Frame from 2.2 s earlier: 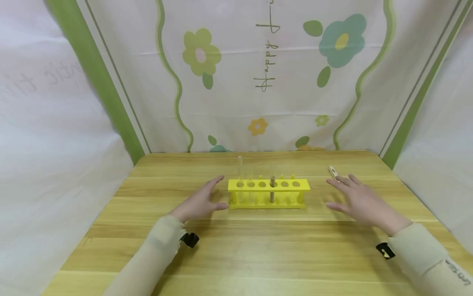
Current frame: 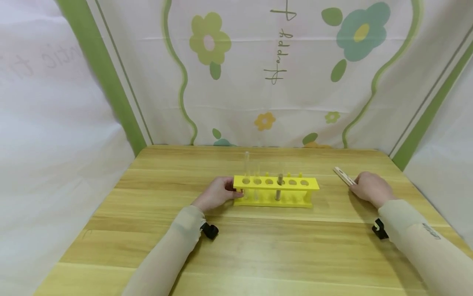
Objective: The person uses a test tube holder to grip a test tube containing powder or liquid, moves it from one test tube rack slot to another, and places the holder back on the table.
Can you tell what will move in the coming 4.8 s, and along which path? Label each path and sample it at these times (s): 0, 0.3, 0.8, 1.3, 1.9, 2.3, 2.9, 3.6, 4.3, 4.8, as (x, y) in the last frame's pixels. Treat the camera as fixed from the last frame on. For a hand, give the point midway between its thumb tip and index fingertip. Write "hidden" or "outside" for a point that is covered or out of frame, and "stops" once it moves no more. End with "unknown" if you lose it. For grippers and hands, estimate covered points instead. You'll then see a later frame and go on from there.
wooden test tube holder: (349, 181) (354, 172) (341, 152) (323, 152) (303, 162) (302, 162) (300, 161) (298, 164) (296, 170) (294, 176)
right hand: (357, 189) (360, 180) (349, 157) (332, 157) (314, 164) (312, 163) (310, 163) (308, 166) (306, 173) (305, 178)

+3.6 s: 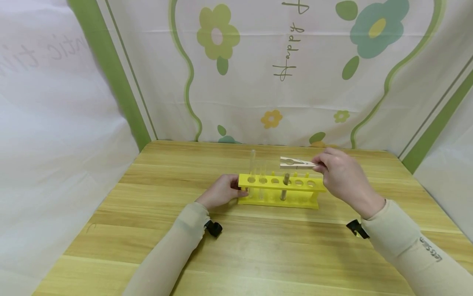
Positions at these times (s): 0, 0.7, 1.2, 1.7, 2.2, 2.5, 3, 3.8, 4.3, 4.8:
wooden test tube holder: (306, 164) (304, 170) (302, 176) (302, 180) (302, 181) (303, 181) (304, 177) (312, 164) (319, 150) (315, 150)
test tube with dark powder: (286, 180) (286, 180) (286, 180) (286, 180) (287, 181) (287, 181) (288, 177) (294, 165) (300, 151) (297, 151)
right hand: (316, 166) (314, 173) (312, 179) (311, 183) (311, 185) (311, 185) (312, 180) (321, 165) (330, 153) (326, 154)

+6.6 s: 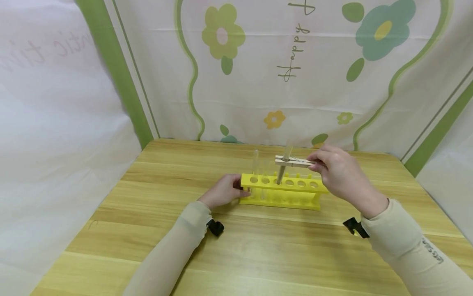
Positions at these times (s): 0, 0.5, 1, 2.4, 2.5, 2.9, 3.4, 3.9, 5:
wooden test tube holder: (302, 163) (300, 166) (298, 169) (294, 176) stops
test tube with dark powder: (284, 163) (283, 166) (282, 169) (279, 177) (279, 176) (278, 178) stops
right hand: (310, 165) (309, 169) (307, 173) (303, 179) stops

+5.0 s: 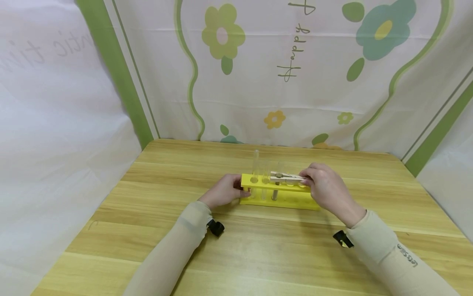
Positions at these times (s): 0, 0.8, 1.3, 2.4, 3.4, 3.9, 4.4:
wooden test tube holder: (294, 178) (299, 170) (303, 160) (343, 146) (365, 169) (370, 182) (368, 183)
right hand: (303, 180) (307, 173) (311, 163) (350, 154) (370, 179) (376, 192) (374, 193)

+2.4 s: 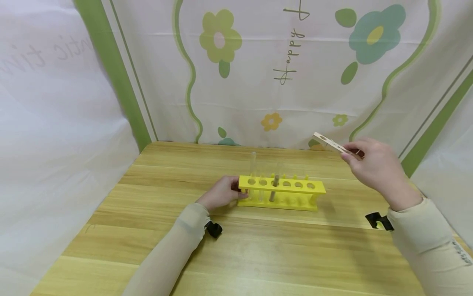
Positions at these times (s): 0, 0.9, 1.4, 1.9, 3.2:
wooden test tube holder: (338, 146) (359, 170) (365, 182) (363, 183) hidden
right hand: (345, 154) (365, 179) (371, 192) (369, 194) unknown

